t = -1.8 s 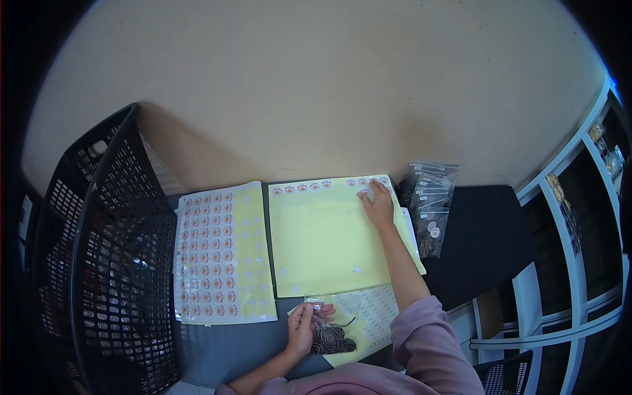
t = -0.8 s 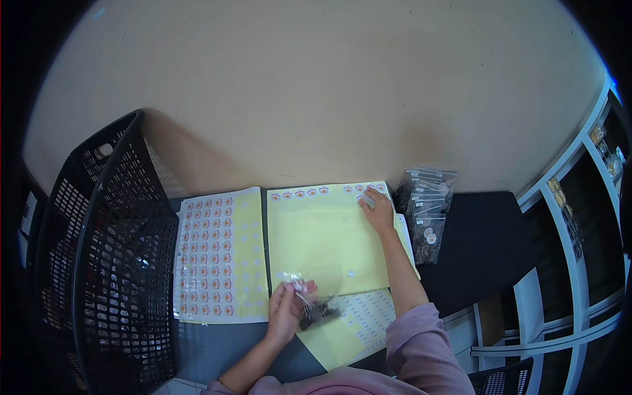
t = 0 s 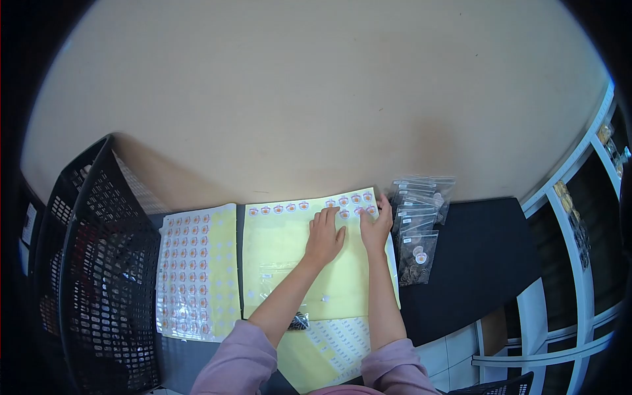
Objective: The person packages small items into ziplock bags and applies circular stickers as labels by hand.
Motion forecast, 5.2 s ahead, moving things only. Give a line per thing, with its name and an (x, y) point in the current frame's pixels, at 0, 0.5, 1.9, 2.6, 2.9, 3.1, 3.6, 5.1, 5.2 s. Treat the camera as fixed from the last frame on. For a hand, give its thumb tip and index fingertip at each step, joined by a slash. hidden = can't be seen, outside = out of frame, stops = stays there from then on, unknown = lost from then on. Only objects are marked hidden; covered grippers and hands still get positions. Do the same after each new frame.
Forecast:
round logo sticker: (358, 211) (358, 211) (349, 223) (352, 222) (351, 222) (351, 222) (352, 222) (345, 217) (345, 217)
right hand: (362, 211)/(382, 194) (358, 213)/(360, 210) (347, 222)/(346, 216) (352, 220)/(350, 214) (352, 221)/(351, 214) (353, 220)/(352, 213) (353, 220)/(350, 214) (353, 210)/(360, 201) (353, 210)/(360, 201)

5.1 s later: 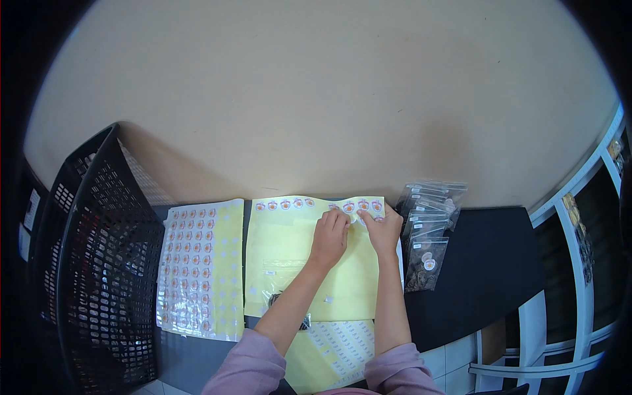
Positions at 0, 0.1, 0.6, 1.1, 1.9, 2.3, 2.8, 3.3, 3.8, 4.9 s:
round logo sticker: (354, 218) (354, 218) (355, 220) (355, 223) (355, 225) (355, 227) (352, 231) (341, 220) (347, 220) (334, 281)
left hand: (346, 225)/(347, 221) (346, 226)/(347, 222) (347, 228)/(347, 224) (348, 230)/(349, 225) (349, 232)/(349, 226) (348, 235)/(349, 228) (348, 237)/(348, 229) (332, 225)/(333, 221) (327, 222)/(332, 212) (285, 311)/(263, 281)
right hand: (364, 213)/(371, 203) (364, 212)/(371, 204) (366, 212)/(373, 203) (365, 210)/(373, 203) (364, 209)/(374, 206) (366, 210)/(375, 205) (367, 208)/(376, 204) (368, 207)/(375, 198) (353, 216)/(354, 214) (288, 322)/(333, 289)

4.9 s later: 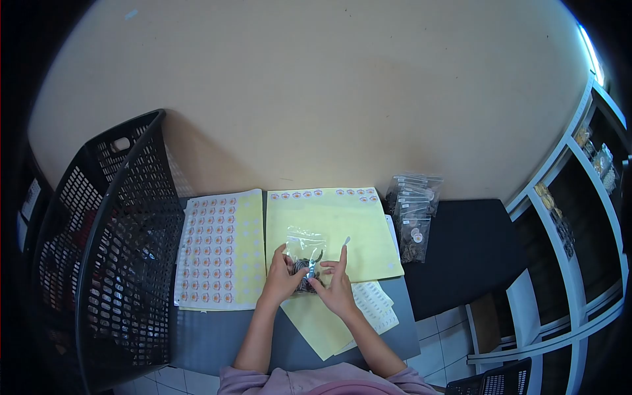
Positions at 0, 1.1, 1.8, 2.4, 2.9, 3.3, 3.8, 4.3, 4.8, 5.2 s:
ziplock bag of dark items: (305, 262) (315, 258) (325, 265) (346, 278) (364, 277) (462, 220) (430, 201) (429, 202) (414, 201) (414, 201)
round logo sticker: (347, 241) (320, 264) (327, 272) (346, 286) (369, 287) (459, 225) (428, 206) (428, 206) hidden hidden
left hand: (307, 272)/(286, 248) (307, 267)/(307, 249) (324, 277)/(318, 255) (345, 295)/(343, 269) (368, 299)/(356, 265) (299, 314)/(279, 290) (278, 330)/(256, 321) (283, 328)/(264, 318) (270, 361)/(252, 350) outside
right hand: (310, 281)/(346, 248) (328, 266)/(328, 266) (331, 272)/(347, 270) (349, 283)/(375, 269) (371, 305)/(374, 286) (454, 234)/(459, 232) (428, 215)/(433, 209) (429, 220)/(442, 213) (438, 168)/(448, 158) unknown

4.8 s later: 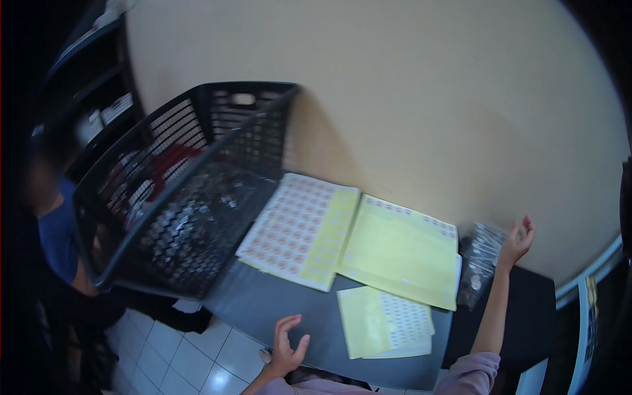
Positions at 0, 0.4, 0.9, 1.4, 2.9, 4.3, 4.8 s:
ziplock bag of dark items: hidden hidden (159, 224) (157, 222) (341, 286) (353, 260) (356, 248)
left hand: (307, 337)/(298, 320) (178, 345)/(175, 344) (141, 340)/(139, 339) (148, 338)/(137, 333) (345, 275)/(325, 225) (359, 249)/(336, 221) (361, 239)/(338, 210)
right hand: (517, 222)/(527, 216) (157, 105)/(145, 103) (158, 193)/(161, 183) (164, 200)/(166, 196) (350, 276)/(356, 270) (368, 251)/(374, 249) (374, 242)/(377, 239)

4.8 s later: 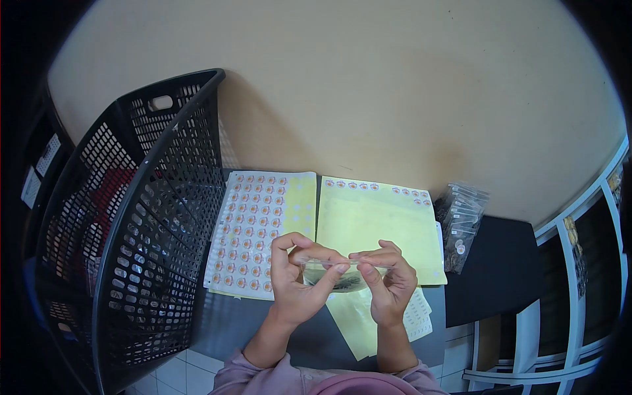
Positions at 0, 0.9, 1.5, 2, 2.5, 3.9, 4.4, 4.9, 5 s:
ziplock bag of dark items: (339, 276) (347, 270) (339, 293) (357, 288) (337, 270) (357, 291) (359, 293) (359, 289) (360, 288)
small white label: hidden hidden hidden hidden hidden hidden (398, 323) (401, 319) (382, 299)
left hand: (343, 265)/(307, 240) (329, 254)/(310, 217) (313, 279)/(290, 222) (342, 292)/(346, 271) (328, 272)/(338, 271) (351, 289)/(358, 292) (351, 290)/(359, 291) (353, 296)/(352, 279) (355, 300)/(353, 270)
right hand: (361, 265)/(363, 262) (379, 254)/(370, 250) (386, 276)/(371, 274) (456, 319)/(446, 273) outside (387, 325)/(410, 312) (391, 324)/(398, 322) (400, 320)/(402, 320) (387, 303)/(389, 303)

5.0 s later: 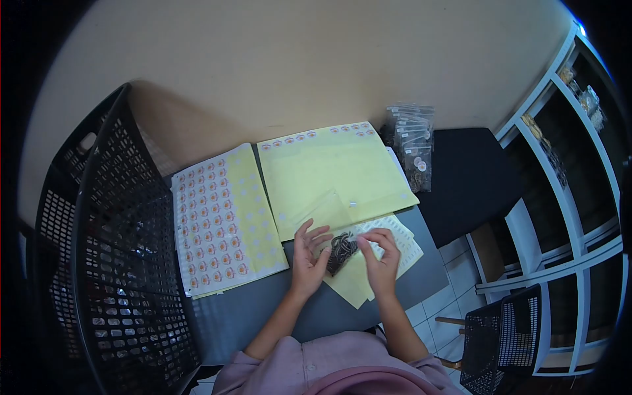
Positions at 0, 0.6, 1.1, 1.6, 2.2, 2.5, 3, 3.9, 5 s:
ziplock bag of dark items: (329, 235) (318, 225) (319, 223) (322, 223) (320, 236) stops
small white label: (354, 238) (301, 225) (303, 226) (302, 224) (296, 213) (297, 210) (288, 216) hidden hidden
left hand: (328, 249)/(313, 220) (318, 246)/(302, 217) (319, 249)/(304, 219) (318, 248)/(304, 218) (303, 240)/(285, 215) (310, 242)/(294, 217) (308, 236)/(271, 214) (376, 130)/(374, 121) (363, 122)/(359, 120)
right hand: (360, 240)/(362, 239) (309, 225)/(311, 222) (308, 223)/(317, 217) (304, 228)/(317, 218) (382, 180)/(388, 174) (365, 155)/(371, 142) (365, 137)/(380, 121) (379, 126)/(378, 114) (376, 125)/(380, 112)

